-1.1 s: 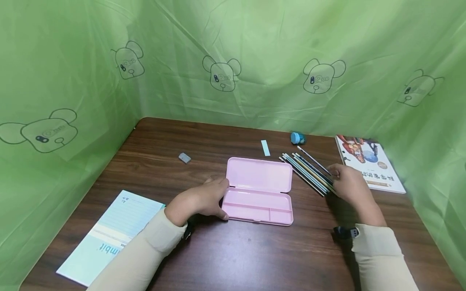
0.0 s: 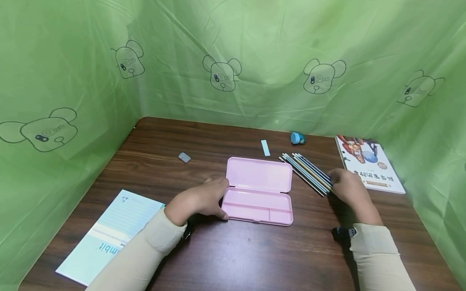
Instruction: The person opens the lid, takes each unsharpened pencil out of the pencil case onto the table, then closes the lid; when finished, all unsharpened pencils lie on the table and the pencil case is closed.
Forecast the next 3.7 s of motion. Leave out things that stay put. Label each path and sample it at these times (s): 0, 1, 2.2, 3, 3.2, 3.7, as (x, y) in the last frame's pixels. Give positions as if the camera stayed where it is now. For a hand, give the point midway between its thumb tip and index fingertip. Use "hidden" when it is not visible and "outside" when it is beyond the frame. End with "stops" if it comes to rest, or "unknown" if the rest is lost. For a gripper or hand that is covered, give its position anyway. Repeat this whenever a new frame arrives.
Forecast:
pink pencil case: (258, 196) (258, 196) (258, 196) (261, 206) stops
left hand: (226, 207) (226, 207) (226, 207) (258, 193) stops
right hand: (333, 183) (334, 181) (286, 164) (272, 195) stops

